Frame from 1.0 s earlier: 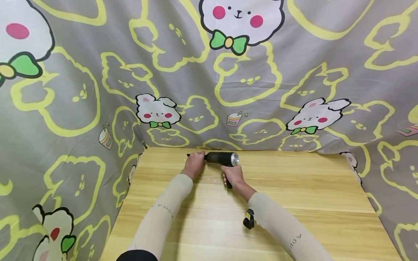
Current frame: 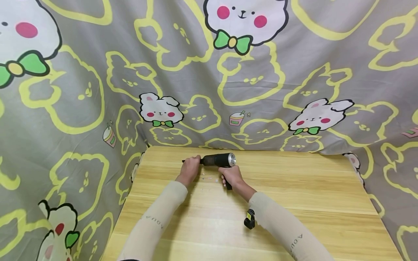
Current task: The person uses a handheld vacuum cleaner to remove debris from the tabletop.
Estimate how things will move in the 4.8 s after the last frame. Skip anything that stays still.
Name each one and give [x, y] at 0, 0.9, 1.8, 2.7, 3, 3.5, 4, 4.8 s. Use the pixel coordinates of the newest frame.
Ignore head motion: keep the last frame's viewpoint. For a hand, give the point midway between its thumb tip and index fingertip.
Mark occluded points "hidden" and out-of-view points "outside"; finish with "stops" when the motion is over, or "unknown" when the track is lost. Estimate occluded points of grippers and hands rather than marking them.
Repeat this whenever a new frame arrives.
black handheld vacuum cleaner: [217, 160] [217, 157] [218, 158] [216, 160] [217, 160] [219, 160] [223, 159] [229, 160]
left hand: [195, 163] [200, 164] [202, 167] [199, 171] [200, 172] [203, 173] [208, 172] [214, 173]
right hand: [220, 173] [221, 170] [226, 171] [223, 172] [225, 174] [230, 173] [235, 171] [241, 172]

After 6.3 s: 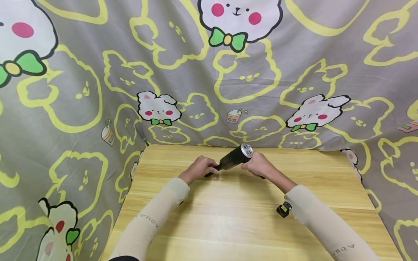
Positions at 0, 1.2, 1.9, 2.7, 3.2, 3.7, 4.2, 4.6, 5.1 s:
black handheld vacuum cleaner: [234, 158] [247, 162] [257, 168] [256, 180] [249, 181] [249, 186] [247, 189] [241, 187] [237, 184]
left hand: [219, 171] [230, 174] [235, 178] [230, 183] [223, 183] [222, 187] [220, 188] [215, 185] [213, 184]
right hand: [246, 169] [262, 175] [269, 184] [264, 197] [257, 197] [255, 202] [252, 206] [245, 204] [243, 201]

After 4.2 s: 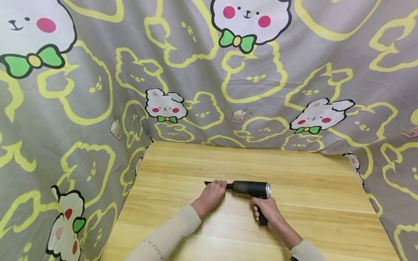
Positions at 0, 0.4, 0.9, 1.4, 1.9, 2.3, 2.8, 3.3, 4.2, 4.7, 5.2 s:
black handheld vacuum cleaner: [249, 188] [243, 185] [240, 183] [239, 185] [237, 188] [240, 193] [251, 195] [268, 185] [280, 180] [279, 179] [275, 181]
left hand: [222, 186] [218, 183] [215, 182] [214, 184] [211, 189] [212, 193] [224, 190] [242, 179] [255, 172] [255, 171] [253, 175]
right hand: [253, 205] [247, 202] [244, 199] [244, 201] [244, 205] [245, 211] [255, 211] [270, 201] [282, 194] [281, 193] [278, 196]

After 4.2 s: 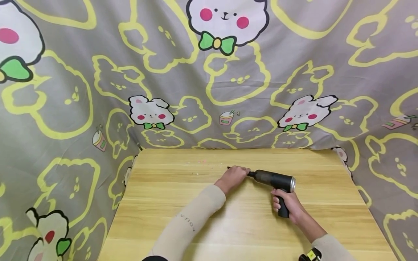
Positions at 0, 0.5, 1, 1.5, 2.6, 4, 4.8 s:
black handheld vacuum cleaner: [272, 179] [270, 178] [267, 181] [264, 183] [263, 182] [253, 172] [251, 169]
left hand: [247, 173] [247, 172] [245, 176] [242, 177] [243, 175] [234, 164] [231, 163]
right hand: [274, 194] [273, 193] [271, 195] [268, 199] [265, 197] [255, 185] [252, 182]

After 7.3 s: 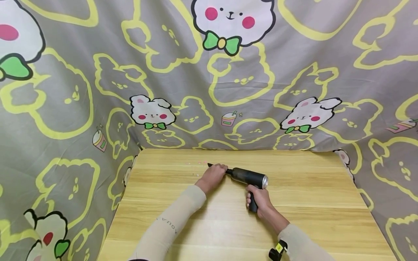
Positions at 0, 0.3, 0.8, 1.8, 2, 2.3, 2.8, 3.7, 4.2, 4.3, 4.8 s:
black handheld vacuum cleaner: [247, 177] [246, 176] [244, 174] [238, 172] [237, 172] [234, 170] [231, 167] [224, 164] [219, 160] [218, 159] [214, 152]
left hand: [225, 171] [224, 170] [221, 168] [216, 168] [215, 167] [214, 166] [210, 166] [205, 165] [202, 164] [200, 163] [197, 162]
right hand: [248, 191] [247, 190] [245, 187] [239, 185] [238, 185] [236, 183] [233, 181] [227, 177] [224, 172] [222, 171] [219, 163]

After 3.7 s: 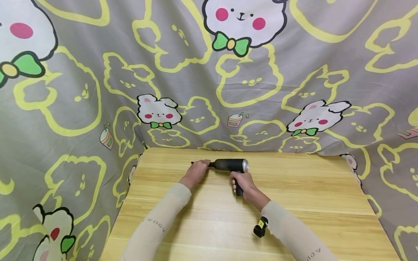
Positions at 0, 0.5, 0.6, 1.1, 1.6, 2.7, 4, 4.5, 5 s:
black handheld vacuum cleaner: [229, 165] [224, 161] [223, 160] [219, 152] [224, 153] [230, 156] [244, 169] [251, 177] [252, 182]
left hand: [209, 165] [207, 164] [205, 164] [202, 162] [207, 165] [213, 168] [225, 178] [227, 185] [229, 185]
right hand: [232, 179] [228, 173] [227, 172] [224, 164] [231, 166] [239, 169] [252, 183] [254, 193] [256, 196]

